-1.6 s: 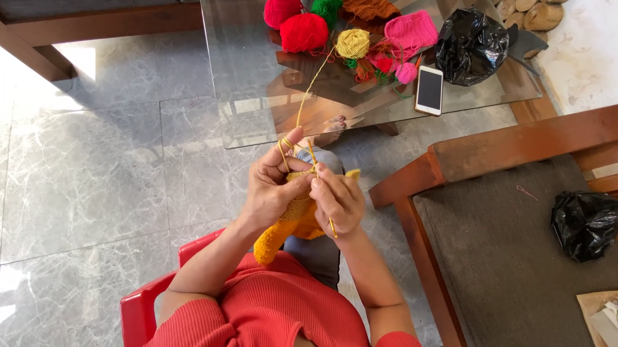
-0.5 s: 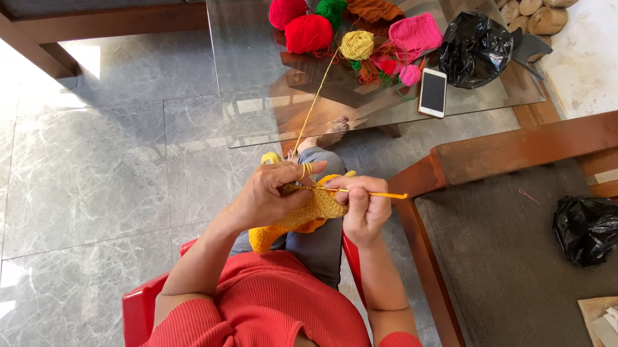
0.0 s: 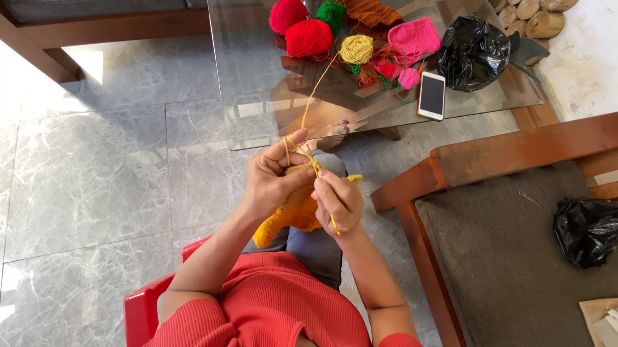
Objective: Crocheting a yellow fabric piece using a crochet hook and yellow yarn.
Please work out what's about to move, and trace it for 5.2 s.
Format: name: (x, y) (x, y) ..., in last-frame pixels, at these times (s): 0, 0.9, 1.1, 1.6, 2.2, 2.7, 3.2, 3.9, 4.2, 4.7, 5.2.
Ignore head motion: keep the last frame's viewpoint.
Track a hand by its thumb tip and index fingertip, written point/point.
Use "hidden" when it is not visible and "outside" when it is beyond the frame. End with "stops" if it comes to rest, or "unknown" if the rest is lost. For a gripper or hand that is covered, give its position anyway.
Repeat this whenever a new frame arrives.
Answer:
orange crochet hook: (323, 188) (348, 182) (342, 182) (352, 177) (332, 186) (367, 198) (356, 182) (342, 186) (356, 200) (359, 205) (351, 216)
yellow crocheted fabric piece: (295, 209) (298, 221) (297, 220) (308, 217) (298, 214) (303, 209) (298, 219) (299, 212) (295, 209) (297, 228) (292, 227)
left hand: (314, 173)/(306, 131) (323, 197)/(323, 173) (324, 195)/(324, 164) (309, 207)/(319, 134) (324, 190)/(300, 121) (317, 189)/(318, 143) (317, 186)/(316, 138) (317, 179)/(307, 131) (304, 183)/(309, 142) (312, 191)/(319, 147) (299, 192)/(317, 153)
right hand: (312, 191)/(315, 182) (359, 177)/(347, 180) (337, 176)/(333, 175) (364, 169)/(355, 172) (329, 188)/(323, 182) (371, 191)/(359, 195) (369, 179)/(359, 180) (339, 189)/(335, 177) (354, 201)/(347, 191) (356, 206)/(349, 197) (348, 222)/(342, 210)

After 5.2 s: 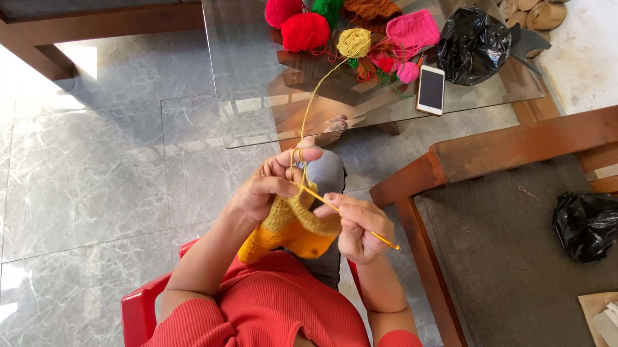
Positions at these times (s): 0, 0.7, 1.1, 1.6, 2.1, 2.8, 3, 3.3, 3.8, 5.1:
orange crochet hook: (350, 217) (344, 215) (347, 224) (340, 217) (352, 209) (354, 221) (351, 209) (364, 191) (370, 171) (367, 183)
yellow crocheted fabric piece: (290, 227) (293, 224) (290, 230) (288, 220) (299, 220) (293, 234) (299, 221) (295, 221) (297, 218) (299, 215)
left hand: (297, 191)/(315, 151) (311, 185)/(310, 133) (291, 192)/(315, 154) (296, 180)/(306, 140) (319, 185)/(309, 132) (300, 189)/(311, 145) (316, 186)/(309, 137) (320, 184)/(306, 135) (322, 182)/(307, 136) (315, 182)/(303, 133)
right hand: (347, 223)/(340, 211) (337, 226)/(340, 212) (347, 233)/(340, 220) (336, 227)/(337, 217) (352, 226)/(352, 211) (353, 232)/(351, 218) (351, 225)/(352, 211) (368, 194)/(360, 188) (381, 169)/(376, 164) (375, 184)/(373, 180)

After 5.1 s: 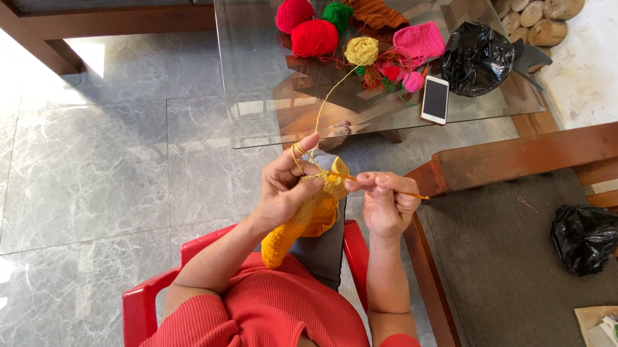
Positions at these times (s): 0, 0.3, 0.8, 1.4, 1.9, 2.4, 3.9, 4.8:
orange crochet hook: (375, 185) (373, 194) (375, 188) (375, 178) (372, 175) (375, 180) (374, 178) (366, 174)
left hand: (324, 182)/(314, 134) (309, 189)/(324, 149) (323, 183)/(321, 143) (328, 186)/(329, 154) (327, 185)/(327, 150) (318, 191)/(331, 163) (327, 193)/(331, 167) (336, 187)/(336, 162)
right hand: (383, 186)/(380, 182) (380, 195)/(376, 191) (383, 188)/(380, 184) (387, 173)/(384, 166) (385, 171)/(380, 164) (388, 173)/(383, 167) (393, 170)/(388, 162) (377, 169)/(373, 161)

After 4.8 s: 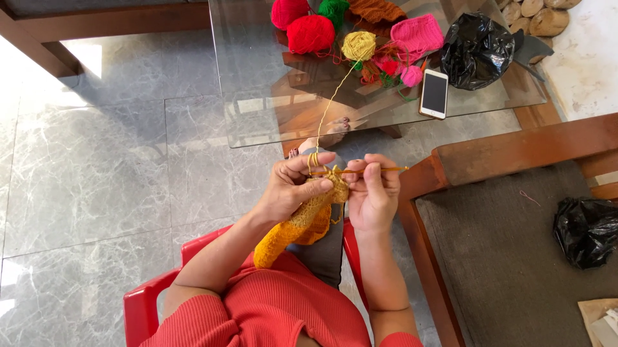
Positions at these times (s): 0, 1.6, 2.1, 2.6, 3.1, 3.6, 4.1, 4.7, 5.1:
orange crochet hook: (363, 172) (356, 161) (358, 163) (362, 164) (356, 168) (368, 161) (367, 168) (363, 168) (351, 168)
left hand: (332, 185)/(332, 160) (317, 162)/(317, 152) (319, 163)/(319, 153) (323, 162)/(321, 152) (323, 163)/(318, 140) (326, 180)/(316, 134) (321, 191)/(325, 145) (316, 197)/(328, 155) (333, 179)/(320, 129)
right hand: (374, 166)/(369, 159) (411, 316)/(392, 321) (377, 311)/(406, 312) (409, 283)/(409, 290) (338, 182)/(343, 146) (357, 161)/(351, 161) (357, 169)/(352, 167) (355, 172)/(350, 171) (335, 164)/(330, 161)

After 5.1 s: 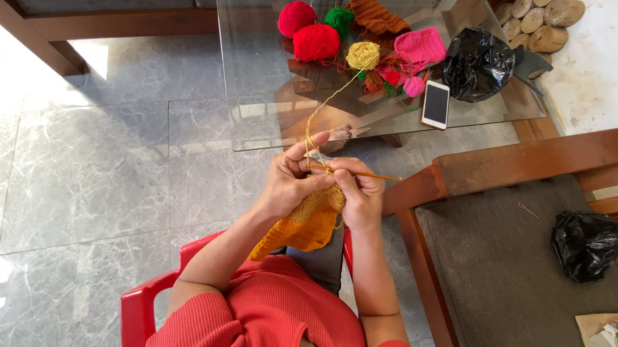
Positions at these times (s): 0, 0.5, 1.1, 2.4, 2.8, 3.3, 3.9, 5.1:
orange crochet hook: (354, 173) (375, 178) (368, 166) (357, 189) (370, 172) (369, 172) (365, 177) (373, 195)
yellow crocheted fabric piece: (304, 218) (311, 213) (305, 215) (311, 216) (314, 216) (312, 210) stops
left hand: (337, 183)/(325, 134) (337, 187)/(331, 137) (332, 181)/(331, 147) (330, 179)/(325, 140) (328, 184)/(325, 159) (306, 174)/(316, 164) (305, 176)/(296, 185) (323, 184)/(324, 151)
right hand: (339, 169)/(334, 165) (358, 175)/(356, 168) (374, 164)/(368, 161) (350, 184)/(346, 180) (374, 169)/(369, 172) (373, 170)/(368, 169) (370, 176)/(364, 175) (374, 189)/(368, 189)

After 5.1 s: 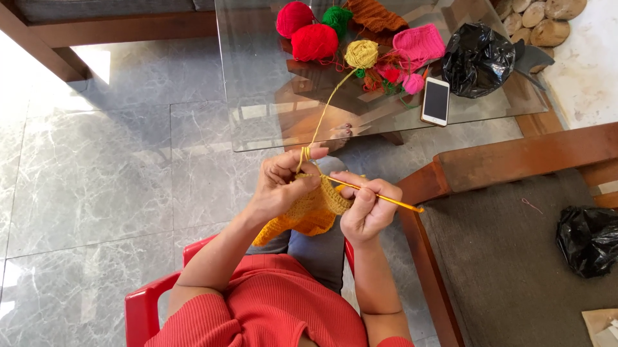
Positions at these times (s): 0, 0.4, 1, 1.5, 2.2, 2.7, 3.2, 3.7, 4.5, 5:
orange crochet hook: (370, 193) (368, 180) (339, 180) (356, 179) (368, 197) (375, 193) (354, 171) (366, 172) (348, 189) (365, 168)
left hand: (320, 182)/(321, 150) (320, 184)/(322, 151) (327, 172)/(312, 128) (326, 177)/(319, 136) (319, 179)/(320, 148) (310, 190)/(325, 169) (328, 184)/(328, 157) (306, 180)/(297, 192) (336, 185)/(327, 135) (321, 191)/(322, 164)
right hand: (371, 187)/(365, 186) (366, 177)/(359, 176) (329, 178)/(328, 173) (351, 180)/(349, 171) (370, 197)/(366, 188) (385, 195)/(374, 188) (366, 168)/(358, 167) (372, 163)/(366, 167) (343, 182)/(342, 180) (378, 163)/(368, 163)

